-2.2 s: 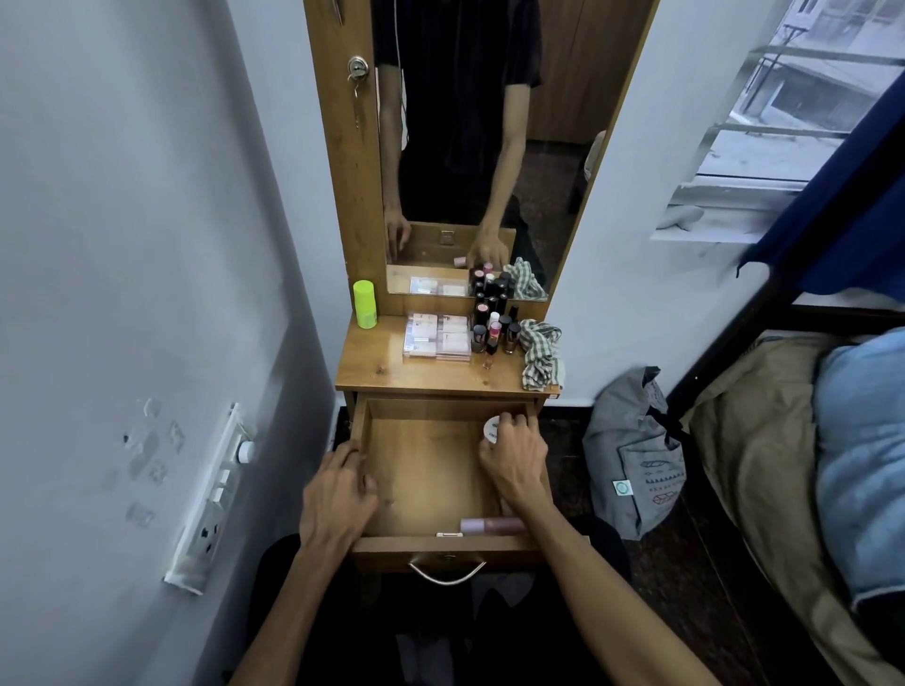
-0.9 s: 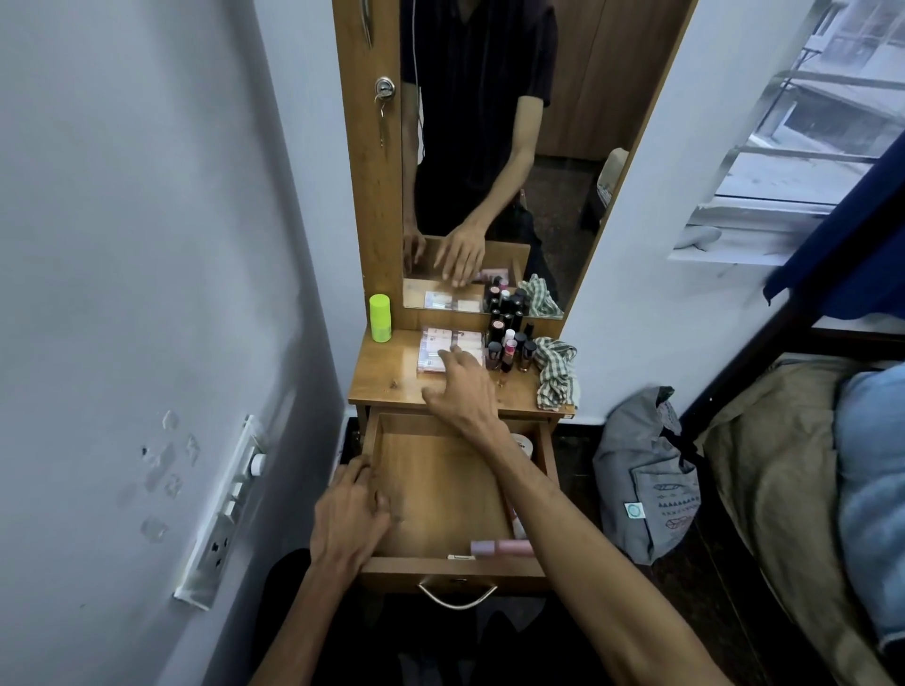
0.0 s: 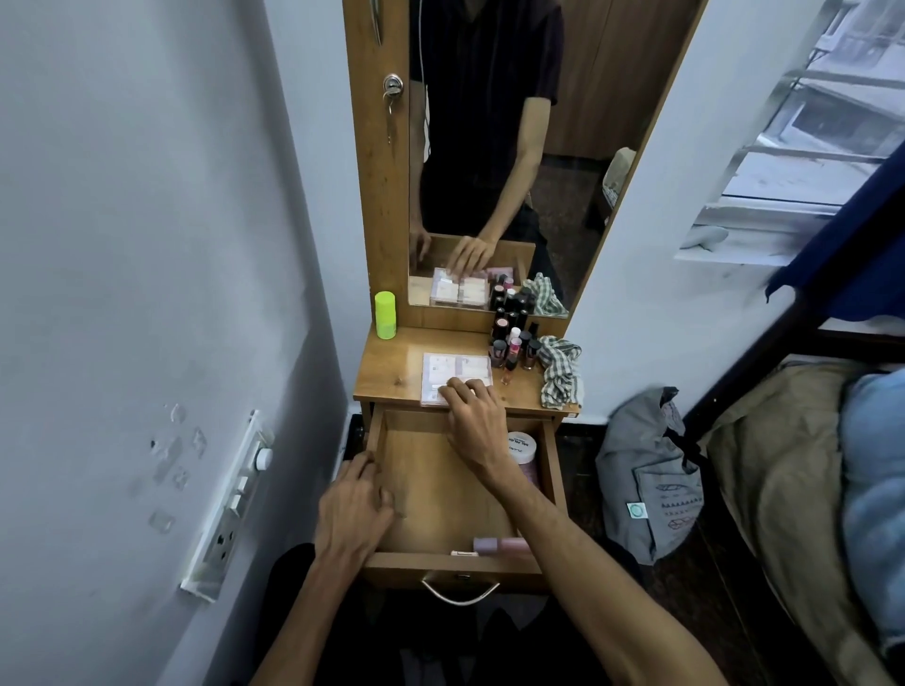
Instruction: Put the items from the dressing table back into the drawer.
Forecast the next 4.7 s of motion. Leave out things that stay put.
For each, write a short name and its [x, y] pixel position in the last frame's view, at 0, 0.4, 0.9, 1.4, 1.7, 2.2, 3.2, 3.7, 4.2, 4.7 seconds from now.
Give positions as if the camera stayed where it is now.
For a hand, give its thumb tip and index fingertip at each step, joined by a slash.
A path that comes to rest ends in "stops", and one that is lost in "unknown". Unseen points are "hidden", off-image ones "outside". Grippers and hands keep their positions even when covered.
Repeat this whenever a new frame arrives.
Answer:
clear box of pink cosmetics: [457, 379] [414, 435] [415, 463] [413, 456] stops
small black-capped nail polish: [511, 358] [511, 358] [511, 358] [511, 358] [510, 360] [509, 364] [457, 430] stops
right hand: [461, 416]/[446, 398] [417, 465]/[407, 451] [416, 490]/[408, 480] [403, 471]/[405, 451] [506, 363]/[507, 364] [500, 369]/[504, 377] [455, 440]/[461, 446] [488, 401]/[490, 401] [491, 351]/[501, 334] [490, 353]/[499, 341]

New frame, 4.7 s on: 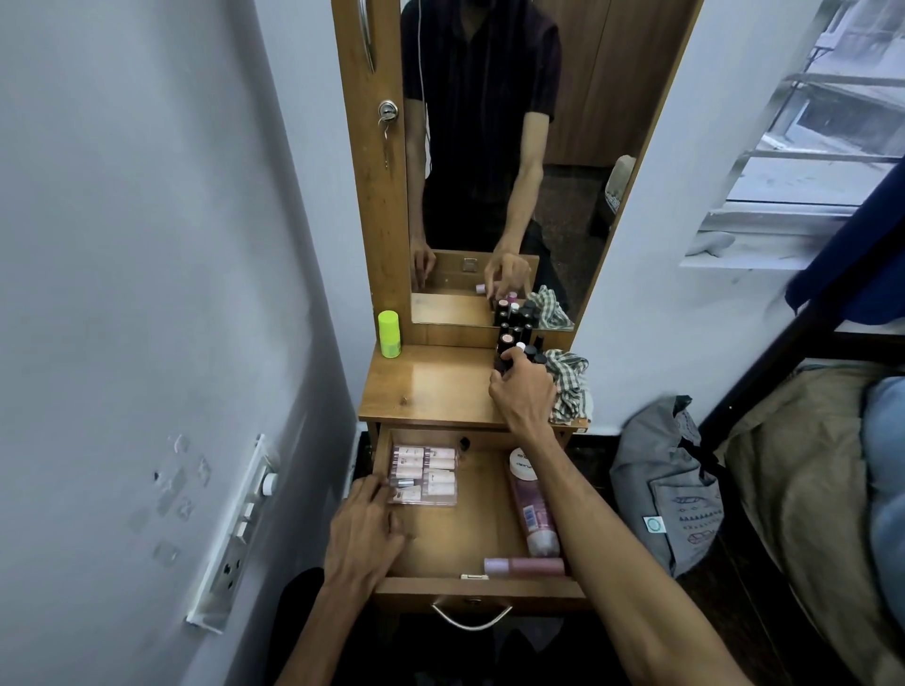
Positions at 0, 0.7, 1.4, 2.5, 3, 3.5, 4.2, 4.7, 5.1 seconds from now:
glass nail polish with wide black cap: [502, 366] [494, 432] [476, 445] stops
red bottle with white cap: [517, 361] [517, 361] [517, 361] [520, 359] [504, 453] [487, 451] stops
right hand: [494, 369]/[504, 357] [486, 428]/[497, 427] [471, 449]/[478, 440] [513, 362]/[522, 359] [495, 449]/[498, 449] [489, 450]/[491, 447] [491, 454]/[493, 444] [536, 368]/[548, 361] [535, 370]/[542, 371]

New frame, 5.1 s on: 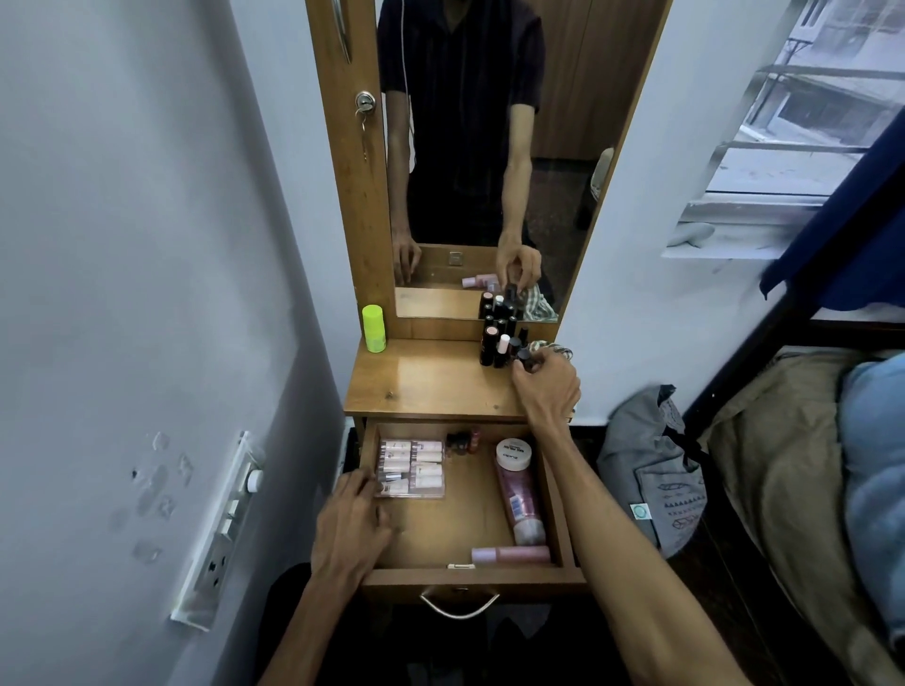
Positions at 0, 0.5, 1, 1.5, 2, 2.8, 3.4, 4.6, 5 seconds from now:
brown nail polish with black cap: [525, 358] [494, 445] [487, 439] stops
black lipstick with pink top: [488, 345] [488, 345] [488, 345] [488, 345] [491, 339] [488, 461] stops
dark nail polish with pale pink cap: [501, 351] [501, 351] [501, 351] [501, 351] [501, 351] [501, 351] [501, 351] [476, 417] [473, 449]
right hand: [520, 362]/[526, 363] [487, 440]/[498, 444] [482, 439]/[491, 442] [507, 378]/[504, 376] [486, 334]/[497, 335] [487, 451]/[492, 446] [480, 434]/[500, 429] [480, 405]/[481, 405] [472, 441]/[473, 441]

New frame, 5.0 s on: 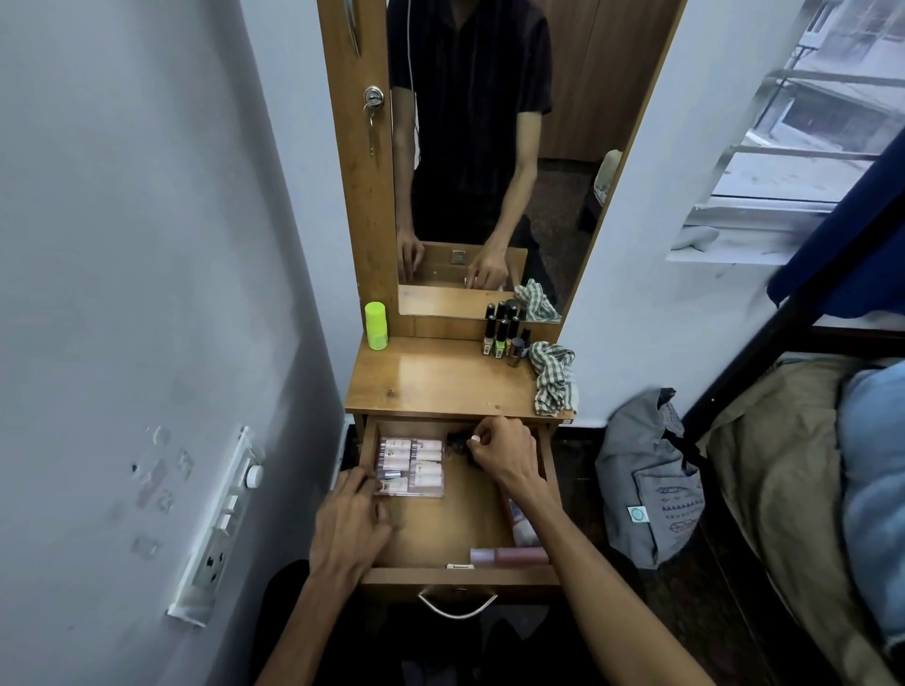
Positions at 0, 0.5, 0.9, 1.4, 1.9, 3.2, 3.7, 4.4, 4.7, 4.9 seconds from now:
mauve nail polish with dark cap: [515, 352] [515, 352] [519, 352] [507, 355] [478, 453] [475, 465] stops
slim pale polish with long black cap: [488, 332] [488, 332] [488, 332] [488, 332] [488, 332] [488, 333] [483, 340] [492, 475] stops
right hand: [472, 440]/[473, 441] [473, 437]/[478, 433] [520, 347]/[529, 343] [509, 346]/[513, 348] [476, 456]/[480, 456] [490, 317]/[498, 311] [481, 328]/[486, 324] [493, 463]/[494, 460] stops

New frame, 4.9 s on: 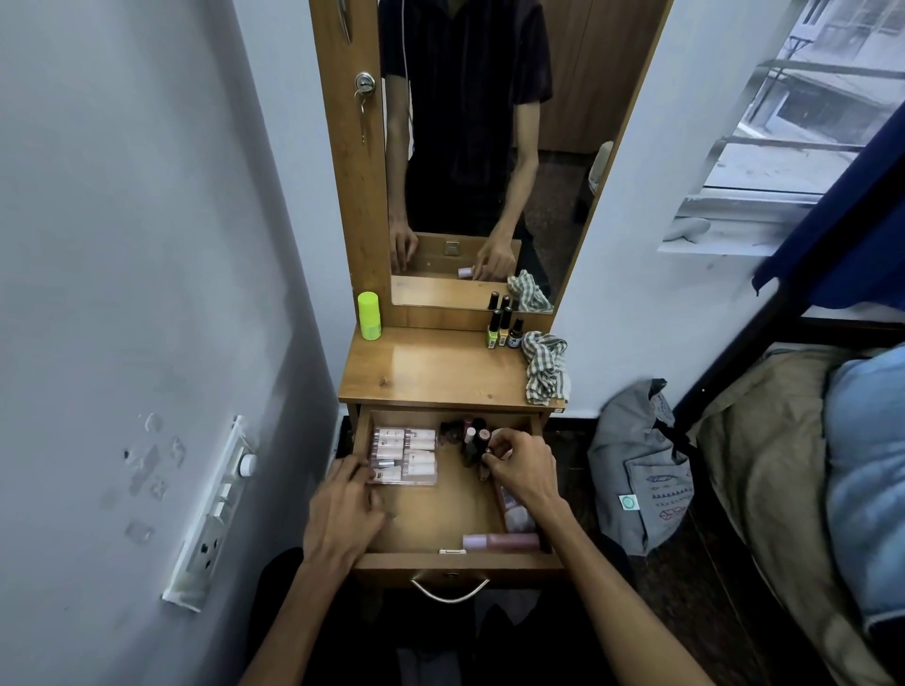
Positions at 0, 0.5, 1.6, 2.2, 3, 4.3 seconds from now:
slim green polish with long black cap: [492, 330] [494, 330] [467, 427] [475, 474] stops
slim orange polish with long black cap: [503, 328] [503, 328] [503, 328] [503, 328] [505, 325] [494, 492]
right hand: [485, 454]/[490, 446] [502, 342]/[502, 335] [472, 412]/[471, 407] [476, 465]/[473, 456] [509, 308]/[519, 314] [494, 473]/[501, 477]

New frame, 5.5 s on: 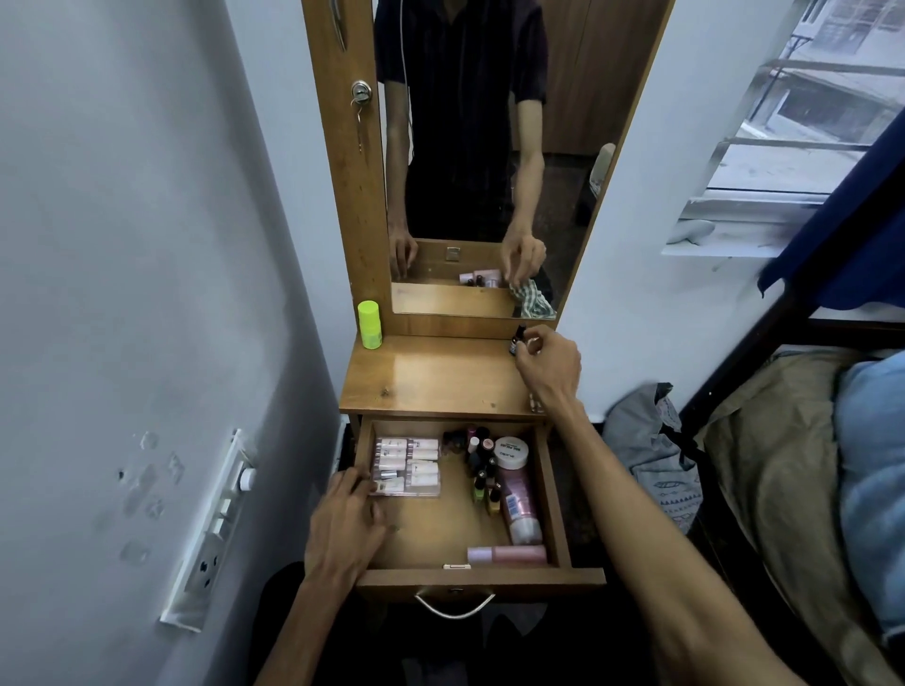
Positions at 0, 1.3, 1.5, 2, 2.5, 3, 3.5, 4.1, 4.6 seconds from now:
small black nail polish bottle: [518, 342] [483, 522] [482, 522] [477, 526] [477, 526] [477, 526] [477, 526] hidden hidden
neon green bottle: [369, 324] [369, 324] [369, 324] [369, 324] [366, 323] [366, 324] [377, 374] [438, 499] [434, 510]
right hand: [521, 345]/[523, 338] [481, 518]/[482, 515] [480, 517]/[479, 511] [439, 449]/[436, 448] [357, 323]/[379, 321] [361, 317]/[379, 319] [371, 363]/[388, 360] [431, 508]/[449, 493] [425, 516]/[443, 502]

